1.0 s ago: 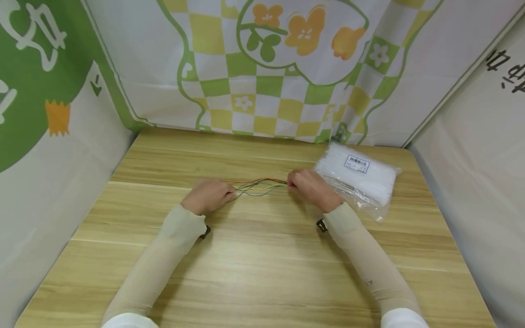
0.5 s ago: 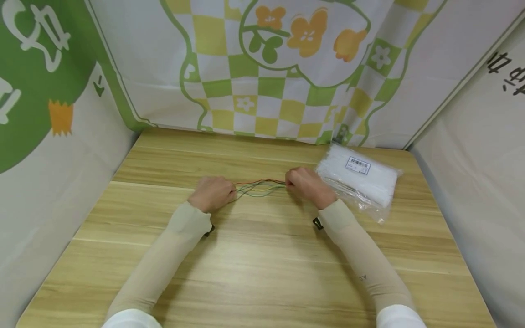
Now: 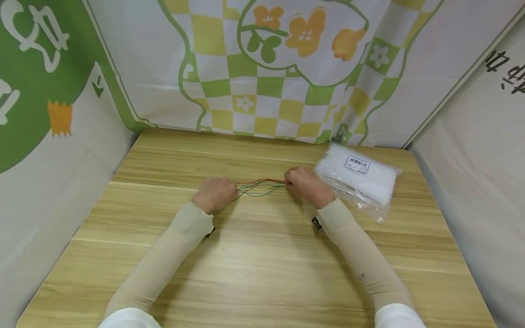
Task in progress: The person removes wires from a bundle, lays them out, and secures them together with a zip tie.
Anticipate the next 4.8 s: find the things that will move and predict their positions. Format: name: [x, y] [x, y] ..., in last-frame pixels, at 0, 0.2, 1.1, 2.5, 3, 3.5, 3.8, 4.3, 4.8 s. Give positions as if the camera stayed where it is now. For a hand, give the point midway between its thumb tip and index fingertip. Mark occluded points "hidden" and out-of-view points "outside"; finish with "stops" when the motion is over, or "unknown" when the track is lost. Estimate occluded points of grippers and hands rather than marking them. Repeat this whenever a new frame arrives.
left hand: [226, 196] [227, 195] [238, 190] [245, 188] stops
right hand: [285, 184] [285, 184] [285, 187] [332, 191] [337, 185] [333, 180] [331, 175] [325, 173] [321, 174]

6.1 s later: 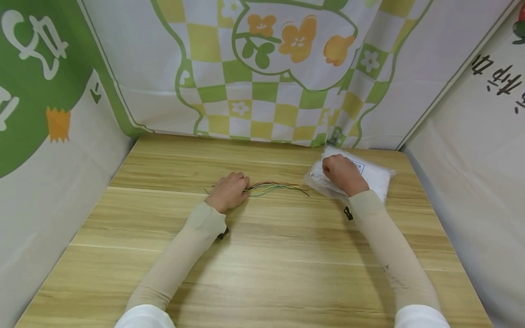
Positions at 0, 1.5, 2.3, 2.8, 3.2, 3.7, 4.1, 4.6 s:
white zip tie: hidden hidden [285, 202] [269, 228] [267, 226] [267, 212] [264, 204] [267, 201]
right hand: [320, 171] [285, 196] [276, 223] [265, 238] [265, 237] [263, 226] [263, 220] [267, 214]

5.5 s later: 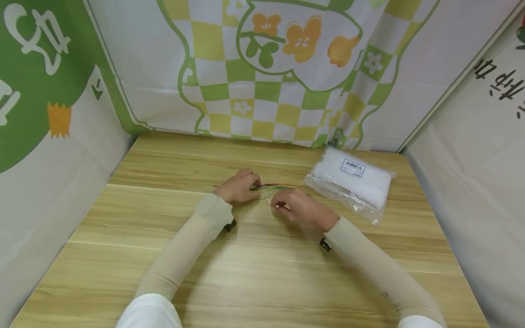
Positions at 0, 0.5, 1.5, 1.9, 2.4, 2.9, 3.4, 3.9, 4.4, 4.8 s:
left hand: [254, 190] [250, 181] [255, 174] [253, 174] [256, 174] stops
right hand: [267, 207] [263, 204] [260, 199] [259, 186] [257, 180] [256, 175] stops

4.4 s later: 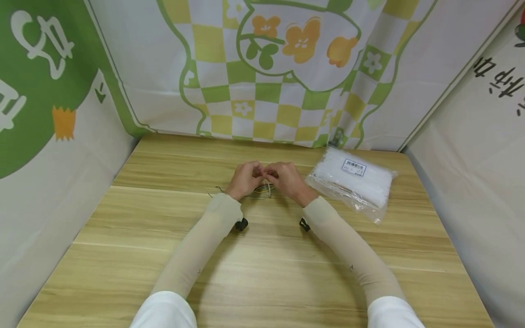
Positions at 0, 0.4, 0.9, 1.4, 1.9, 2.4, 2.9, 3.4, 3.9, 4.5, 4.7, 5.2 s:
bundle of thin colored wires: [264, 191] [264, 192] [265, 191] [265, 189] [262, 191] [260, 193] [260, 195] [257, 194] [256, 195] stops
white zip tie: [269, 188] [269, 188] [270, 187] [267, 186] [262, 188] [261, 190] [261, 191] [258, 190] [257, 191] [257, 186] [257, 186] [253, 189]
left hand: [260, 176] [261, 175] [261, 174] [262, 173] [259, 174] [257, 177] [255, 180] [252, 180] [251, 182] [250, 186] stops
right hand: [256, 174] [256, 174] [257, 172] [258, 172] [257, 172] [254, 175] [257, 177] [250, 173] [252, 176] [249, 166] [248, 173] [249, 177]

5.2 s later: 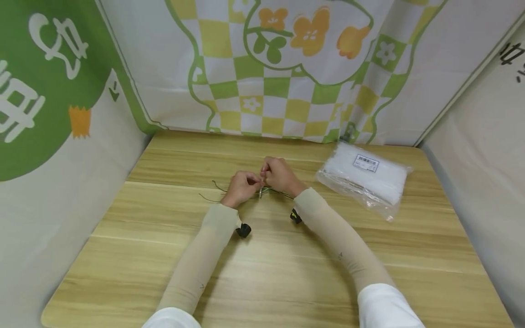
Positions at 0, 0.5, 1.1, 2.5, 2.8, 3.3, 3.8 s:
white zip tie: [262, 185] [264, 175] [265, 172] [261, 166] [263, 170] [271, 180] [267, 180]
left hand: [256, 184] [254, 186] [255, 190] [252, 185] [252, 184] [256, 189] [243, 193]
right hand: [257, 173] [262, 163] [267, 151] [262, 184] [265, 182] [270, 190] [278, 192]

